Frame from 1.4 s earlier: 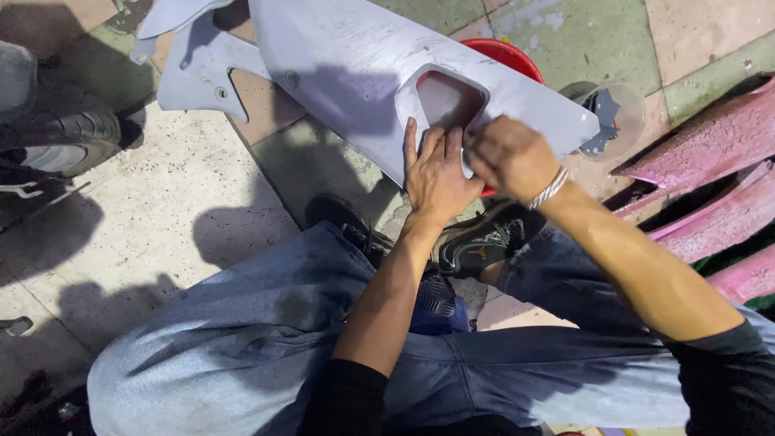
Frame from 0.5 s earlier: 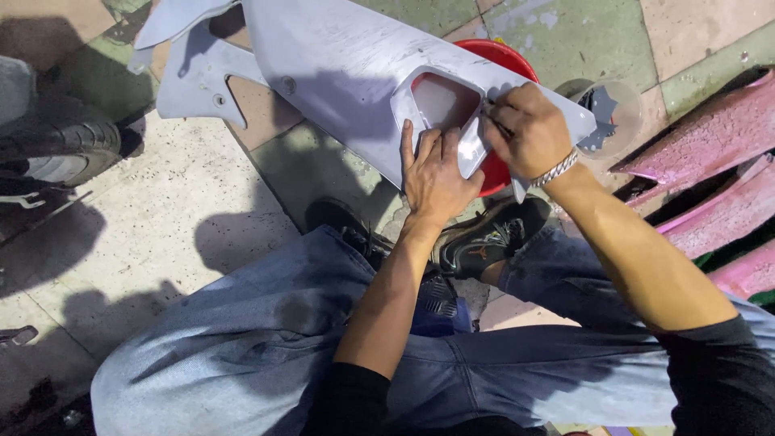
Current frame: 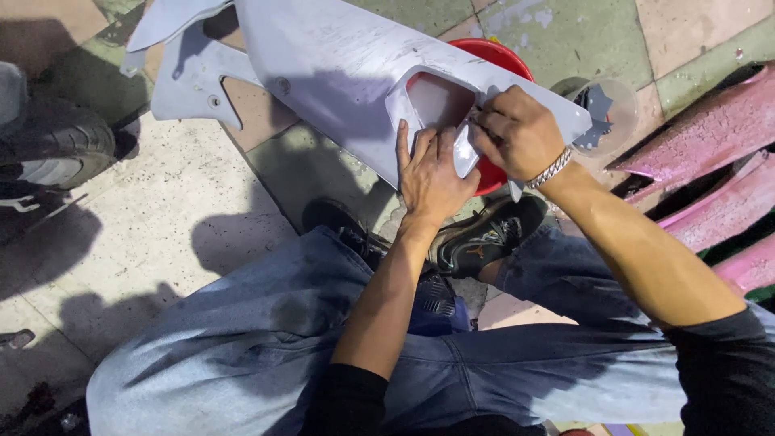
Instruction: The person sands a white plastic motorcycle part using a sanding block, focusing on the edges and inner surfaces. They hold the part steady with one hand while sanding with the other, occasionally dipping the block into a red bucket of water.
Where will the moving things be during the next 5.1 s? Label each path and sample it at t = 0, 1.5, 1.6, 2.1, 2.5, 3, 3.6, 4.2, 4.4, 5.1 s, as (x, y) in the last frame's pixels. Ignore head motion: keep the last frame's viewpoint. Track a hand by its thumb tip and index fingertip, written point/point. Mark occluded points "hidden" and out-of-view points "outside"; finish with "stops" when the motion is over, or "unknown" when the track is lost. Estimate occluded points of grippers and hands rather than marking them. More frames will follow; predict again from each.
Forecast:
small dark sandpaper piece: (478, 117) (497, 95) (481, 109) (482, 106) (471, 131) (494, 105) (485, 117) (480, 125) (516, 95) (483, 123)
right hand: (466, 135)/(481, 137) (493, 103)/(493, 91) (478, 119)/(484, 114) (478, 122)/(475, 108) (471, 153)/(466, 135) (491, 122)/(497, 114) (478, 133)/(491, 133) (476, 145)/(484, 140) (518, 99)/(517, 91) (477, 146)/(480, 138)

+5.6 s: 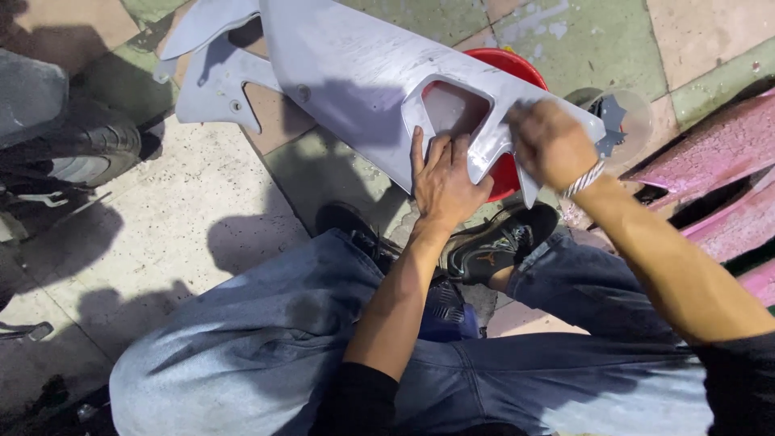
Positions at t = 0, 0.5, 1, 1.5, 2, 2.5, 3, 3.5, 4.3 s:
small dark sandpaper piece: (516, 115) (522, 131) (509, 133) (511, 147) (513, 151) (506, 144) (512, 139) (553, 142) (482, 163)
left hand: (483, 172)/(464, 137) (478, 173)/(461, 135) (477, 169)/(460, 139) (474, 176)/(462, 141) (477, 170)/(463, 146) (477, 158)/(467, 145) (472, 177)/(466, 147) stops
right hand: (513, 129)/(514, 119) (491, 156)/(507, 118) (476, 162)/(494, 116) (476, 176)/(499, 130) (477, 174)/(504, 132) (470, 152)/(504, 113) (504, 166)/(504, 143) (532, 142)/(545, 146) (484, 178)/(476, 161)

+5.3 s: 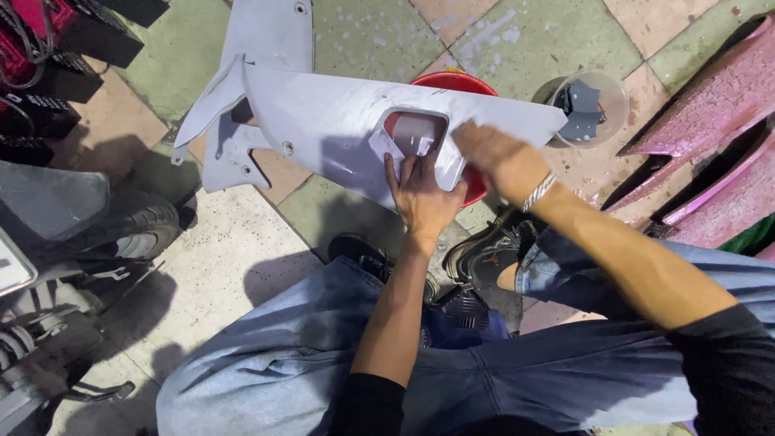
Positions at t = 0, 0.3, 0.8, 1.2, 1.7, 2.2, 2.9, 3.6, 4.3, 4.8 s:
white plastic motorcycle fairing with vent opening: (357, 125) (358, 124) (358, 118) (355, 119) (374, 103) stops
small dark sandpaper piece: (467, 138) (474, 128) (472, 113) (468, 117) (480, 151) (536, 127) (487, 128) (475, 124) (472, 119) (472, 118)
right hand: (471, 152)/(457, 139) (472, 146)/(461, 131) (463, 137)/(455, 115) (463, 135)/(453, 111) (488, 177)/(479, 157) (507, 126)/(530, 143) (474, 133)/(475, 127) (466, 134)/(466, 126) stops

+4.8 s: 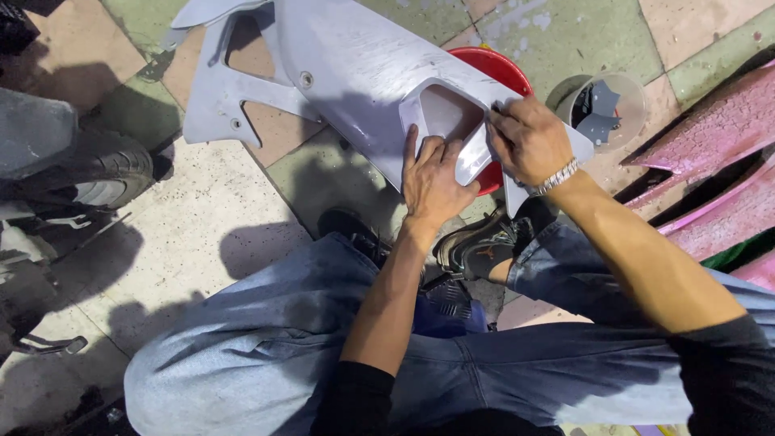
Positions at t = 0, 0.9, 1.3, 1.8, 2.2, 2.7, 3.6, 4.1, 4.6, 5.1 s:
small dark sandpaper piece: (496, 111) (500, 100) (498, 103) (503, 107) (503, 104) (497, 104) (520, 98) (497, 140) (498, 152) (487, 158)
right hand: (488, 124)/(489, 115) (490, 116)/(496, 110) (490, 119)/(494, 111) (496, 126)/(497, 116) (496, 120)/(497, 111) (494, 122)/(491, 112) (513, 110)/(516, 102) (490, 154)/(494, 152) (485, 167)/(490, 165) (475, 169)/(484, 173)

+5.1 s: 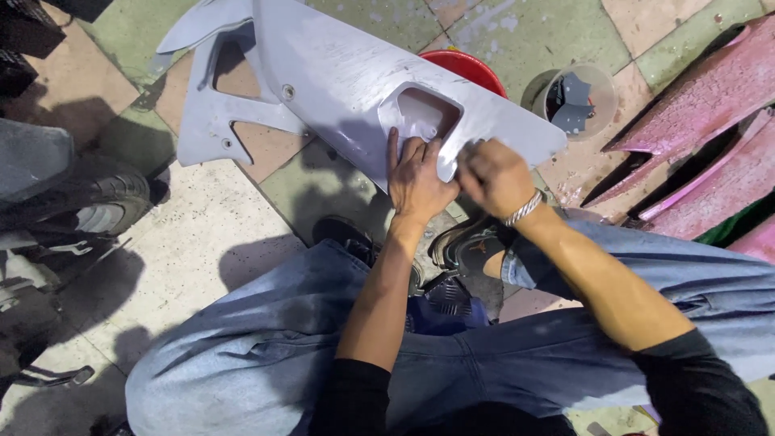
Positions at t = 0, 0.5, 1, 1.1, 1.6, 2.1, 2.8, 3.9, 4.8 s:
white plastic motorcycle fairing with vent opening: (368, 88) (366, 88) (370, 101) (374, 101) (387, 102) (376, 101) (384, 93) stops
small dark sandpaper piece: (467, 153) (478, 138) (497, 115) (478, 125) (479, 113) (463, 158) (467, 156) (460, 158) (461, 156)
left hand: (447, 175)/(438, 144) (447, 177)/(436, 143) (469, 180)/(479, 138) (474, 168)/(487, 125) (451, 165)/(458, 149) (472, 201)/(473, 159) (467, 202)/(476, 156) (453, 205)/(464, 161) (459, 203)/(463, 161)
right hand: (457, 164)/(467, 168) (481, 141)/(483, 150) (491, 151)/(489, 120) (481, 157)/(480, 129) (475, 176)/(502, 112) (468, 175)/(522, 95) (474, 163)/(509, 93) (472, 166)/(501, 95) (472, 166)/(501, 96)

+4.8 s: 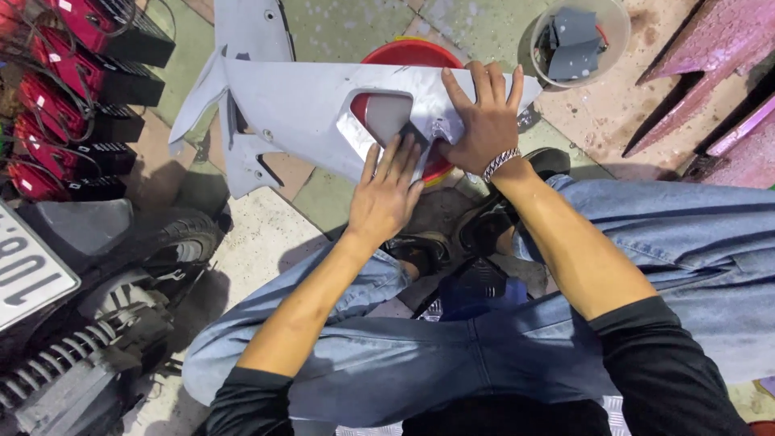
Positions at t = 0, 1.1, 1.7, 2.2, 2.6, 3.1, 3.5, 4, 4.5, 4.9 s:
small dark sandpaper piece: (412, 139) (431, 114) (411, 127) (412, 115) (411, 115) (415, 123) (431, 121) (430, 124) (422, 120) (419, 116)
left hand: (423, 183)/(415, 143) (442, 149)/(440, 113) (431, 136)/(405, 130) (428, 122)/(422, 113) (428, 125)/(419, 113) (408, 126)/(389, 120) (440, 132)/(423, 119) (440, 129)/(431, 120) (432, 125)/(415, 126) (425, 122)/(403, 133)
right hand: (446, 143)/(444, 68) (451, 140)/(443, 71) (438, 156)/(442, 68) (442, 147)/(446, 65) (441, 144)/(445, 64) (440, 144)/(447, 63) (443, 143)/(448, 64) (445, 131)/(448, 62) (446, 154)/(465, 61) (441, 151)/(460, 64)

